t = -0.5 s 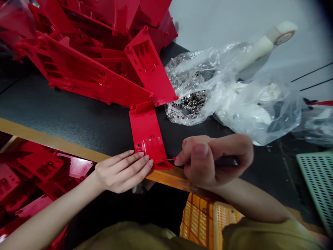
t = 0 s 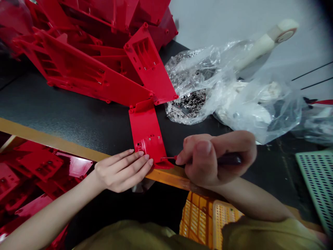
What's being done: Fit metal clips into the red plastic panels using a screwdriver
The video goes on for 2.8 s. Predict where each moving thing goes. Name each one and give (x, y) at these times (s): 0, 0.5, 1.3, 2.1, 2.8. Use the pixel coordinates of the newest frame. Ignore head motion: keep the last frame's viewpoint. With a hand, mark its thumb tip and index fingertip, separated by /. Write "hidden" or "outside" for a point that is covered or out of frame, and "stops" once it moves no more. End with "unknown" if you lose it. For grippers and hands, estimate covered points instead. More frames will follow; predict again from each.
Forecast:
red plastic panel: (147, 135) (147, 135) (145, 148) outside outside
blue and red screwdriver: hidden (204, 157) (205, 145) (256, 195) (225, 152)
left hand: (142, 165)/(151, 163) (144, 165)/(152, 163) (139, 178)/(147, 177) outside outside

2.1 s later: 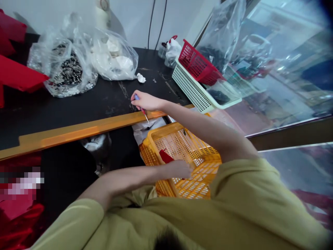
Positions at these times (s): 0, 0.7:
red plastic panel: (168, 158) (164, 164)
blue and red screwdriver: (142, 109) (120, 99)
left hand: (190, 176)/(190, 172) (161, 176)/(163, 173)
right hand: (133, 102)/(133, 101) (117, 91)/(120, 86)

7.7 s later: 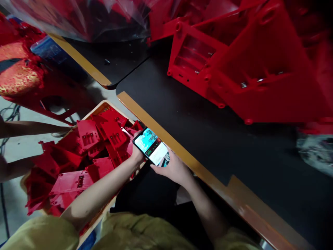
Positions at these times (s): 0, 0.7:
smartphone: (152, 147) (162, 152)
left hand: (139, 129)/(146, 129) (164, 154)/(157, 141)
right hand: (152, 163)/(157, 143) (160, 170)/(169, 147)

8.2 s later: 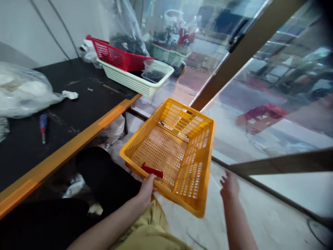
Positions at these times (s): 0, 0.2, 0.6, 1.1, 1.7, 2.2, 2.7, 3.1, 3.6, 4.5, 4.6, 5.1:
blue and red screwdriver: (43, 128) (43, 128) (43, 128) (54, 129) (66, 131) outside outside (35, 130) hidden hidden hidden hidden
orange plastic basket: (169, 153) (174, 156) (160, 156) (140, 156) (106, 156) stops
left hand: (155, 173)/(156, 175) (153, 177)/(156, 178) outside outside outside outside unknown

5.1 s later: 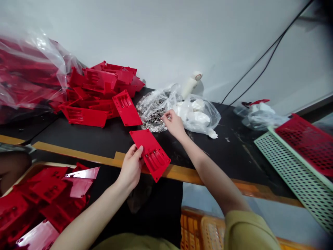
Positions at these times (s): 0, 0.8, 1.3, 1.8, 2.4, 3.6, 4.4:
red plastic panel: (150, 153) (144, 146) (145, 147) (151, 162) (150, 154) (152, 148) (152, 148)
small metal clip: (163, 117) (175, 139) (175, 142) (170, 138) (149, 130) (144, 130) (144, 133)
left hand: (147, 145)/(145, 144) (154, 180)/(153, 161) (154, 142)/(148, 140) (149, 151)/(143, 155) (148, 154)/(140, 155) (142, 141)/(138, 133) (143, 142)/(138, 135)
right hand: (163, 117)/(162, 117) (175, 140)/(177, 141) (176, 141)/(175, 142) (168, 135)/(171, 133) (151, 129)/(148, 129) (146, 128)/(143, 130) (146, 131)/(145, 134)

